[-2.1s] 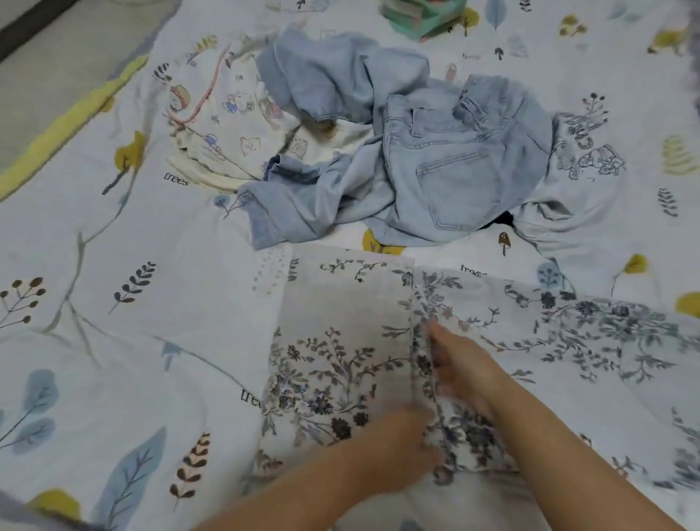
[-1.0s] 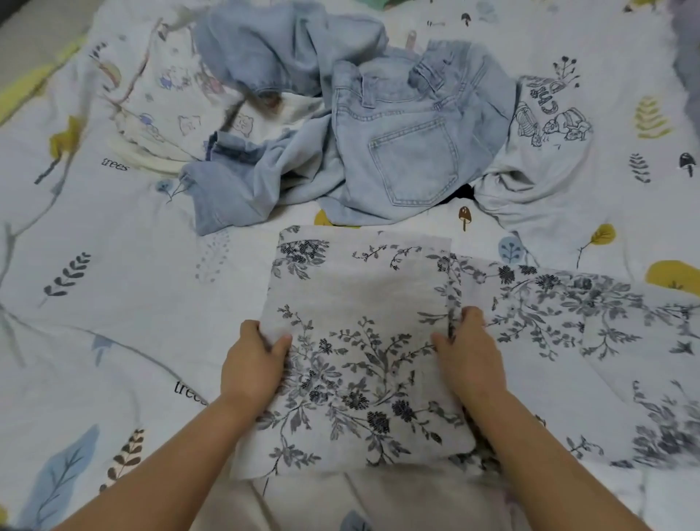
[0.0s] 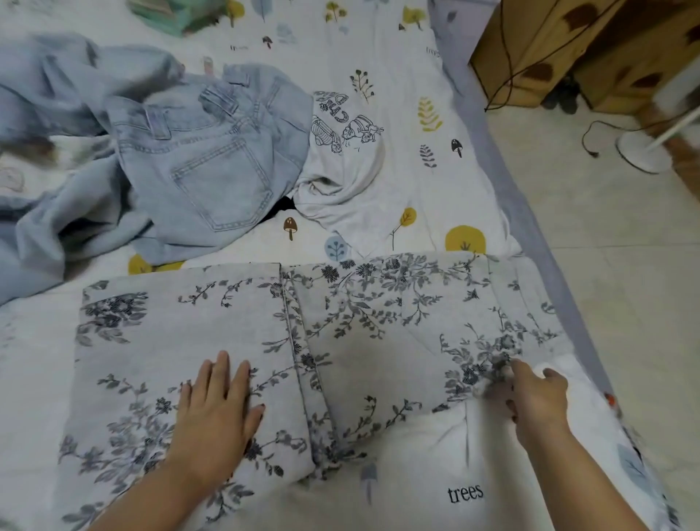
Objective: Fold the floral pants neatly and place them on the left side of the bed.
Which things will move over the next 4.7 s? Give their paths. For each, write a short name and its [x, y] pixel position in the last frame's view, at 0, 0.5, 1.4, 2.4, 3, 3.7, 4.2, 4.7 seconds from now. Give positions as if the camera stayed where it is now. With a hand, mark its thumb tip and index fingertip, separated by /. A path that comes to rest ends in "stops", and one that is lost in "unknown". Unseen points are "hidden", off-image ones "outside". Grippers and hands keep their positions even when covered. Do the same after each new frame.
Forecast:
gray floral pants: [295, 361] [289, 367] [238, 371] [203, 389] [232, 385] [262, 395] [226, 396] [221, 386]
left hand: [267, 394]/[243, 361] [244, 411]/[233, 353] [183, 362]/[164, 373] [101, 350]/[85, 355] [169, 351]/[154, 326] [299, 240]/[291, 250] [245, 334]/[236, 297] [110, 404]/[61, 362]
right hand: [498, 355]/[524, 375] [493, 317]/[498, 309] [284, 489]/[257, 393] [276, 360]/[289, 317] [277, 323]/[304, 280] [319, 411]/[337, 379] [295, 378]/[313, 358] [306, 364]/[325, 316]

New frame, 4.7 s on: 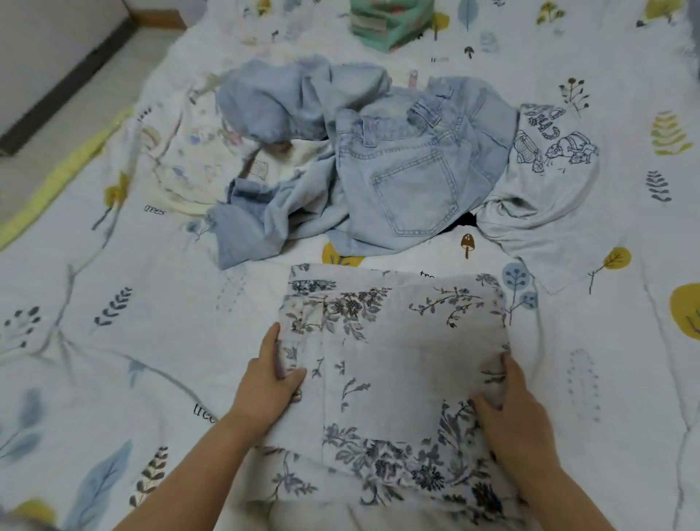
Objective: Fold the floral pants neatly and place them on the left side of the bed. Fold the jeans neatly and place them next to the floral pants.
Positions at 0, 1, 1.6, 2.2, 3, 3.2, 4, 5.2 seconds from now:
gray floral pants: [388, 383] [50, 323] outside outside outside outside outside hidden
light blue jeans: [361, 164] [361, 164] [361, 164] [361, 164] [361, 164] [361, 164] [361, 164] outside
left hand: [304, 365]/[278, 319] outside outside outside outside/[4, 238] [45, 196]/[62, 203] [337, 157]/[332, 153] [372, 119]/[346, 78]
right hand: [473, 393]/[500, 350] [159, 243]/[145, 181] outside outside/[19, 240] [89, 237]/[100, 241] [151, 209]/[152, 221] [399, 188]/[425, 157] unknown

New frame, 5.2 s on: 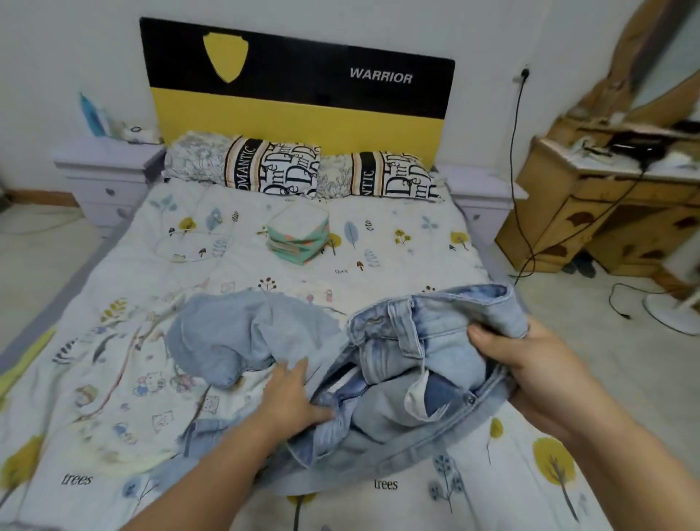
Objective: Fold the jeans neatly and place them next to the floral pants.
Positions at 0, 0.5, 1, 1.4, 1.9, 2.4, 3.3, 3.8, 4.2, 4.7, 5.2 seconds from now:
light blue jeans: [350, 383] [373, 530] hidden hidden outside outside outside outside outside outside outside
left hand: [341, 414]/[305, 361] [208, 303]/[218, 295] unknown
right hand: [466, 345]/[446, 321] [647, 388]/[638, 356] unknown

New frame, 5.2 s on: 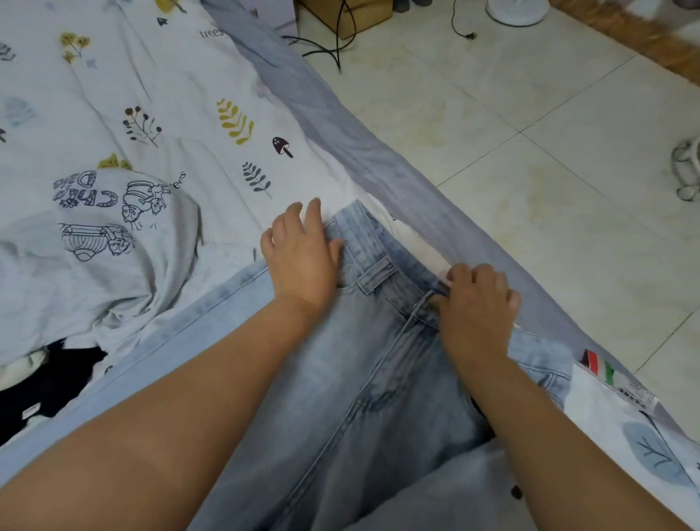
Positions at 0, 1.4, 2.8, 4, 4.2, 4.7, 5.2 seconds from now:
light blue jeans: [350, 416] [258, 422] [154, 480] [242, 440] [222, 437] [152, 528] [205, 442]
left hand: [335, 237]/[316, 209] outside outside outside outside unknown
right hand: [443, 295]/[457, 283] outside outside outside outside outside outside

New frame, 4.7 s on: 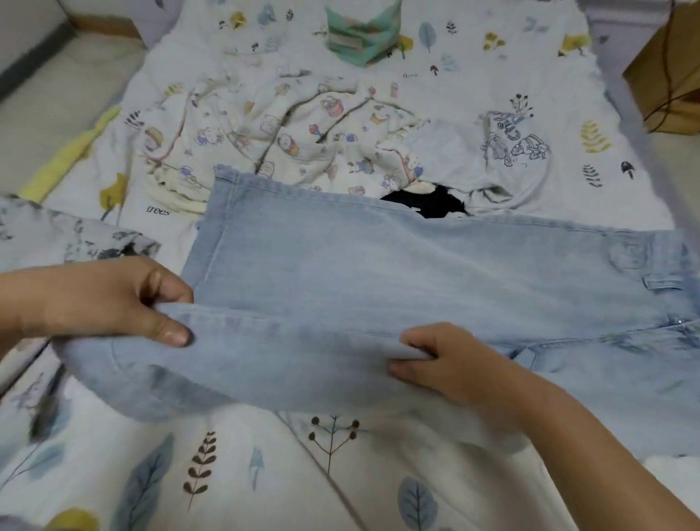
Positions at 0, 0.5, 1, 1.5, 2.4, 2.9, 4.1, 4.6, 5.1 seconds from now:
light blue jeans: [448, 307] [428, 305] [396, 319] [415, 321] [383, 299] [383, 299] [437, 292] [443, 284] [472, 286]
left hand: [190, 349]/[176, 341] [233, 341]/[214, 359] [140, 339]/[145, 344] [196, 315]/[195, 304] [304, 322]/[304, 312] [459, 379]/[458, 377] [463, 267]/[453, 268] [460, 218]/[449, 211] [490, 214]/[479, 215]
right hand: [384, 364]/[423, 368] [346, 369]/[367, 334] [281, 365]/[285, 357] [360, 403]/[365, 376] [405, 404]/[413, 366] [626, 447]/[621, 413] [693, 300]/outside [664, 256]/[697, 260] [699, 271]/outside

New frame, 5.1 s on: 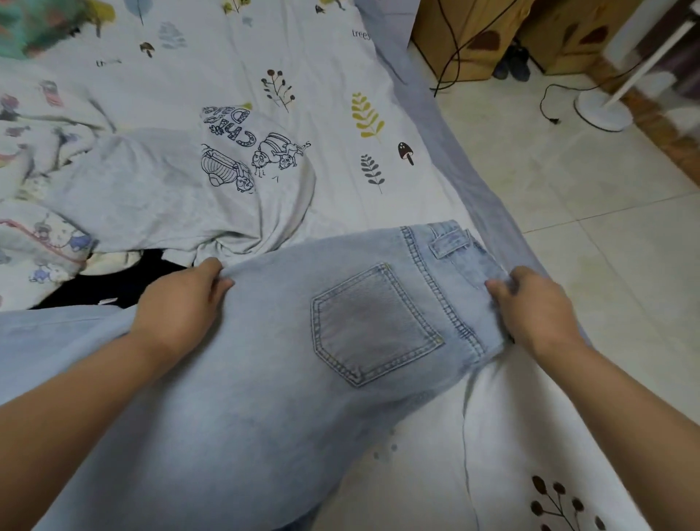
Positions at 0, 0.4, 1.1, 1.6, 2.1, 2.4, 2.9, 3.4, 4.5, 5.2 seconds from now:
light blue jeans: [252, 378] [293, 411] [239, 469] [190, 493] outside [88, 510] [27, 501] [62, 483] outside [209, 473]
left hand: [227, 276]/[209, 284] [275, 315]/[269, 300] [159, 494]/[166, 459] outside outside outside outside outside unknown
right hand: [491, 279]/[509, 295] [567, 335]/[601, 338] [367, 426]/[368, 398] outside [141, 485]/[152, 452] [127, 428]/[148, 391] [144, 317]/[159, 311] [130, 339]/[170, 309] outside [97, 456]/[121, 434]

